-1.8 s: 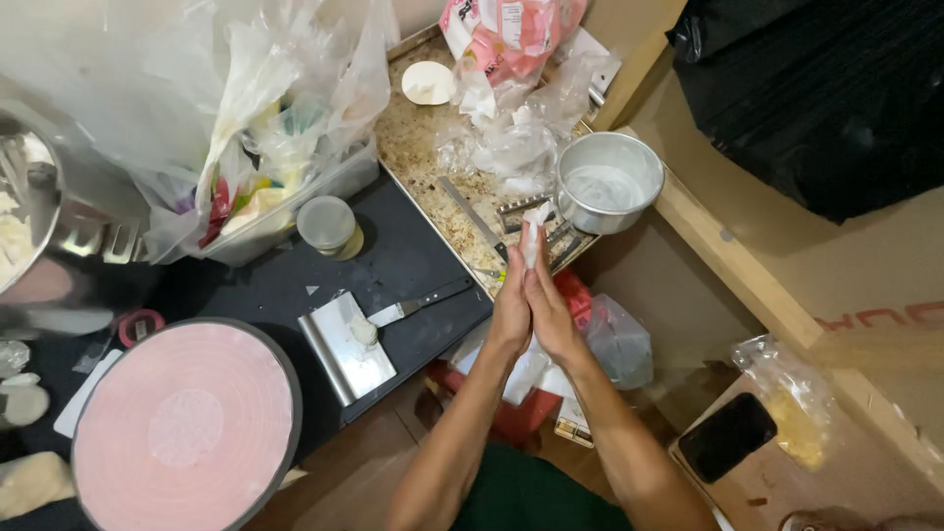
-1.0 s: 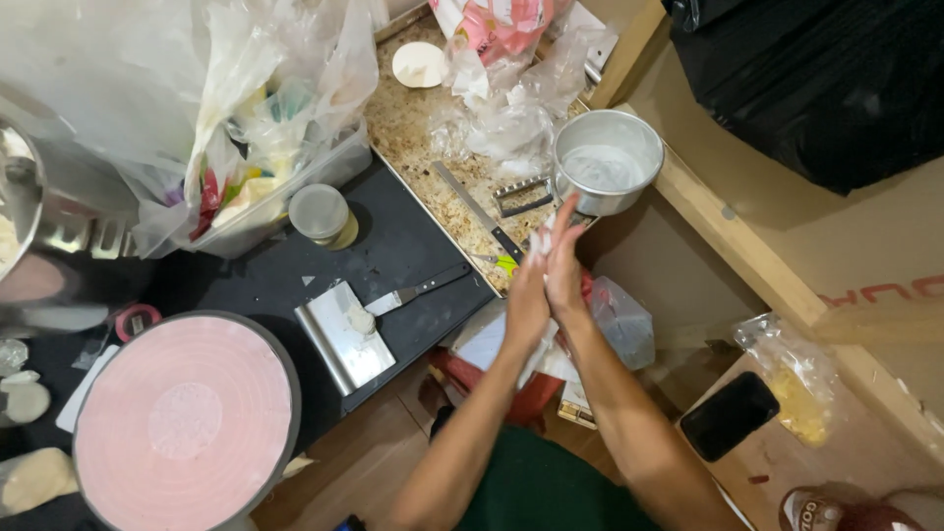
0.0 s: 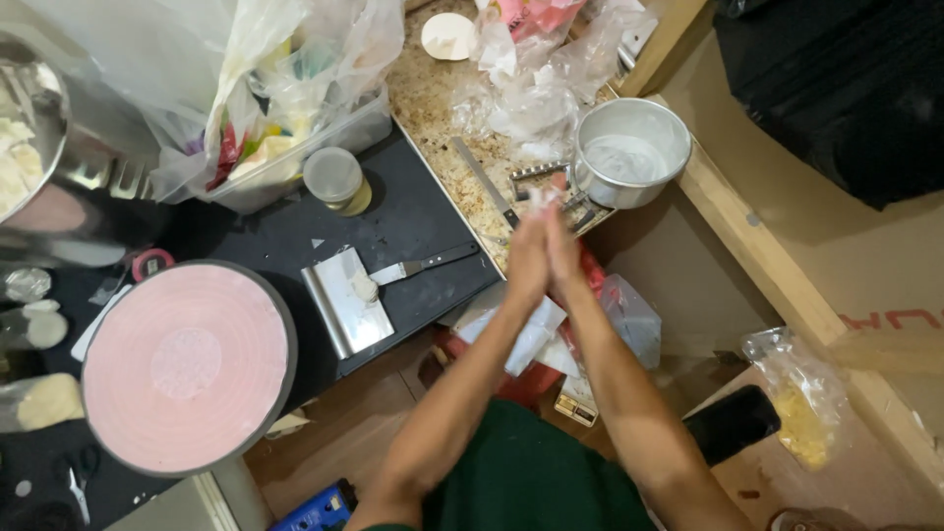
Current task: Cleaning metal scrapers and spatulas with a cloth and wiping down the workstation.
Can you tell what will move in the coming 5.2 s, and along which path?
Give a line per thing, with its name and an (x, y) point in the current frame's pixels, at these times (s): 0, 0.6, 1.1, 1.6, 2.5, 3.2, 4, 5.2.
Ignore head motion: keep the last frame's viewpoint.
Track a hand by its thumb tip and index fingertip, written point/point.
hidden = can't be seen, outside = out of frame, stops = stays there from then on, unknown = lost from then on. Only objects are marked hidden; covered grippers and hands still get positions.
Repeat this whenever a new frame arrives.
crumpled white tissue: (541, 199) (502, 200) (495, 253) (494, 256) (396, 371) (412, 226) (445, 260) (449, 149)
white wiping tissue: hidden hidden hidden hidden (502, 55) (505, 147) (440, 285) hidden
left hand: (537, 219)/(552, 220) (501, 219)/(521, 207) (478, 232)/(510, 225) (491, 263)/(498, 252) (371, 356)/(387, 334) (393, 217)/(396, 214) (430, 282)/(432, 278) (432, 276)/(434, 260)
right hand: (556, 207)/(545, 194) (510, 231)/(507, 194) (499, 266)/(496, 238) (493, 278)/(496, 268) (514, 64)/(530, 46) (543, 108)/(548, 106) (457, 291)/(452, 270) (435, 323)/(422, 310)

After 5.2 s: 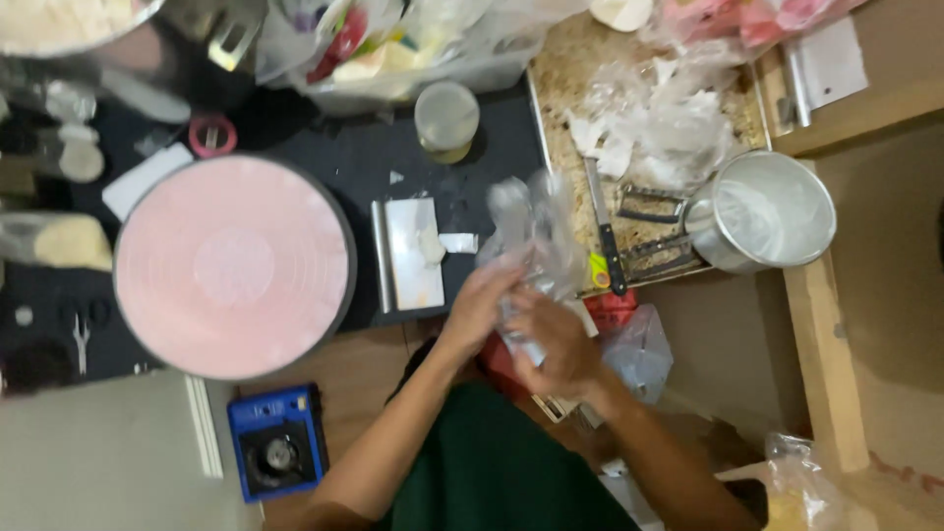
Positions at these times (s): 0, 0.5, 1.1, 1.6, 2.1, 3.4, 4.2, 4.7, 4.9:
steel bench scraper: (409, 254) (409, 254) (397, 242) (476, 274) (579, 253) (570, 305) (611, 312) (641, 328) (653, 335)
clear plastic bag: (531, 243) (388, 368) (377, 344) (442, 321) (484, 290) (483, 276) (453, 233) (454, 221) (482, 221)
left hand: (523, 277)/(523, 253) (364, 383)/(379, 368) (349, 362)/(364, 347) (441, 284)/(446, 269) (451, 268)/(483, 276) (472, 298)/(545, 282) (399, 263)/(440, 282) (387, 214)/(447, 194) (492, 242)/(457, 190)
right hand: (520, 342)/(513, 325) (483, 289)/(478, 285) (428, 282)/(430, 281) (539, 311)/(537, 304) (591, 305)/(568, 305) (588, 348)/(592, 307) (605, 373)/(614, 324) (633, 371)/(645, 340) (642, 377)/(653, 348)

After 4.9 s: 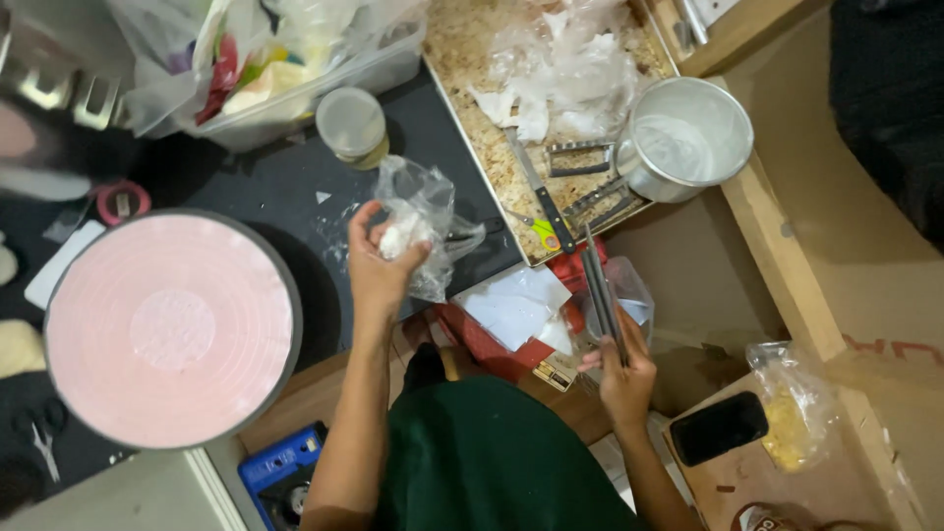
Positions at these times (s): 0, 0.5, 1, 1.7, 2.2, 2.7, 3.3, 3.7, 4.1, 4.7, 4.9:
white wiping tissue: hidden hidden (536, 113) (572, 209) (545, 285) (563, 283) (519, 245) (526, 205) (530, 189) (507, 282) (544, 271)
steel bench scraper: (602, 295) (638, 337) (619, 281) (605, 205) (537, 208) (509, 236) (510, 266) (501, 276) (500, 277) (475, 254) (457, 240)
clear plastic bag: (416, 226) (591, 86) (584, 65) stops
left hand: (426, 245)/(379, 203) (585, 95)/(565, 23) (526, 136)/(535, 119) (574, 255)/(578, 243) (509, 222)/(514, 231) (468, 223)/(484, 233) (477, 249)/(492, 251) (474, 254)/(484, 247) (484, 263)/(477, 247) (458, 263)/(444, 248) (425, 245)/(420, 230)
right hand: (606, 337)/(610, 306) (626, 380)/(636, 363) (623, 324)/(609, 318) (613, 250)/(587, 239) (580, 252)/(557, 251) (573, 290)/(577, 279) (511, 295)/(502, 274) (509, 249)/(509, 213) (516, 221)/(526, 186) (509, 274)/(506, 269) (562, 272)/(551, 264)

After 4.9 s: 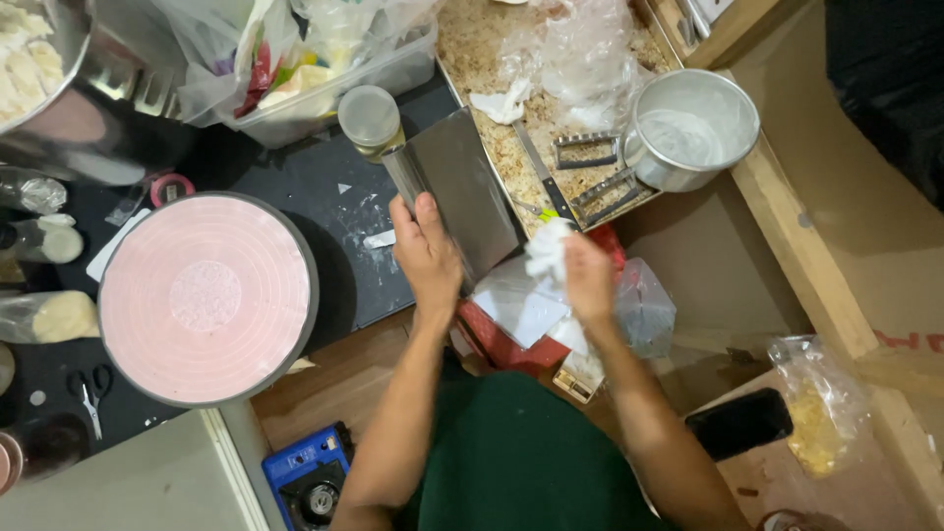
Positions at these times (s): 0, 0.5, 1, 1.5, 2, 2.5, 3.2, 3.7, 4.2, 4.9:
white wiping tissue: (549, 249) (522, 243) (520, 216) (503, 208) (513, 209) (528, 168) (468, 271) (422, 268) (525, 138) (447, 213)
steel bench scraper: (454, 199) (491, 213) (499, 239) (510, 243) (480, 221) (496, 228) (430, 262) (463, 260) (440, 278) (444, 271)
left hand: (423, 200)/(422, 192) (462, 199)/(472, 206) (461, 215)/(477, 230) (475, 217)/(491, 231) (451, 213)/(465, 220) (460, 209)/(475, 198) (422, 230)/(478, 209) (458, 269)/(467, 268) (451, 262)/(499, 251) (445, 247)/(485, 255)
right hand: (566, 250)/(556, 243) (513, 263)/(517, 238) (535, 232)/(530, 227) (527, 209)/(516, 213) (517, 236)/(507, 231) (534, 191)/(525, 190) (485, 303)/(481, 303) (447, 296)/(419, 282) (531, 141)/(533, 133) (457, 195)/(458, 183)

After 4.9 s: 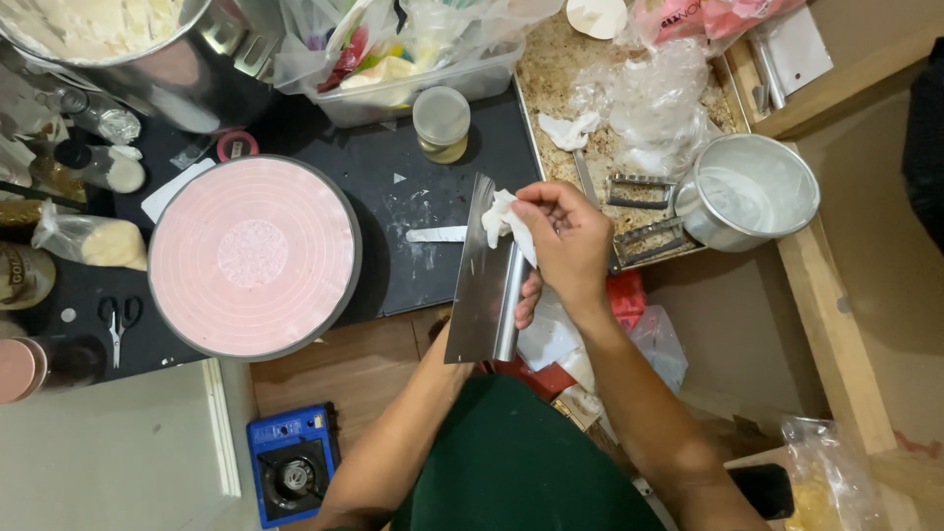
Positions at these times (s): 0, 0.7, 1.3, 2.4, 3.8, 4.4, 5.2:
white wiping tissue: (506, 221) (505, 207) (457, 244) (434, 330) (566, 293) (630, 338) (681, 385)
steel bench scraper: (487, 276) (489, 282) (486, 274) (471, 265) (202, 259) (239, 274) (239, 274)
black-handled offset spatula: (450, 235) (450, 235) (450, 235) (450, 235) (450, 235) (450, 235) (616, 290)
left hand: (493, 254)/(529, 269) (493, 260)/(542, 263) (489, 256)/(537, 269) (460, 237)/(504, 262) (170, 236)/(148, 239) (541, 261)/(543, 285) (566, 301)/(562, 312)
right hand: (520, 205)/(523, 195) (491, 252)/(491, 237) (475, 248)/(474, 236) (451, 328)/(449, 328) (569, 287)/(567, 285) (641, 334)/(636, 331) (694, 388)/(684, 375)

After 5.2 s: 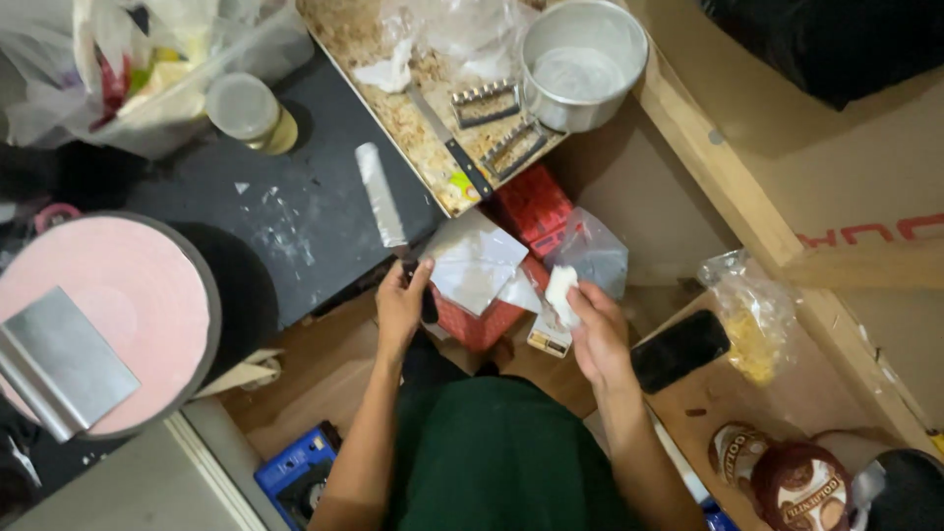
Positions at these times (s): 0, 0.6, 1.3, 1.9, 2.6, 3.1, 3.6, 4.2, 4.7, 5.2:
white wiping tissue: (562, 294) (467, 263) (294, 290) (363, 171) (309, 173) (283, 179) (293, 111) (366, 89) (367, 115) (272, 192)
black-handled offset spatula: (395, 239) (383, 301) outside (74, 269) (68, 127) (34, 121) (51, 105) (130, 112) (194, 140) (179, 162)
left hand: (423, 258)/(427, 270) (443, 315)/(438, 324) (298, 346)/(285, 338) (287, 342)/(276, 330) (297, 252)/(297, 260) (251, 251)/(241, 253) (259, 244)/(248, 240) (281, 237)/(277, 248) (304, 263)/(295, 267) (256, 238)/(275, 268)
right hand: (573, 292)/(563, 282) (478, 266)/(491, 247) (317, 298)/(288, 285) (374, 176)/(362, 159) (325, 189)/(320, 163) (289, 187)/(287, 185) (294, 126)/(296, 134) (362, 107)/(365, 106) (372, 128)/(374, 130) (288, 197)/(283, 184)

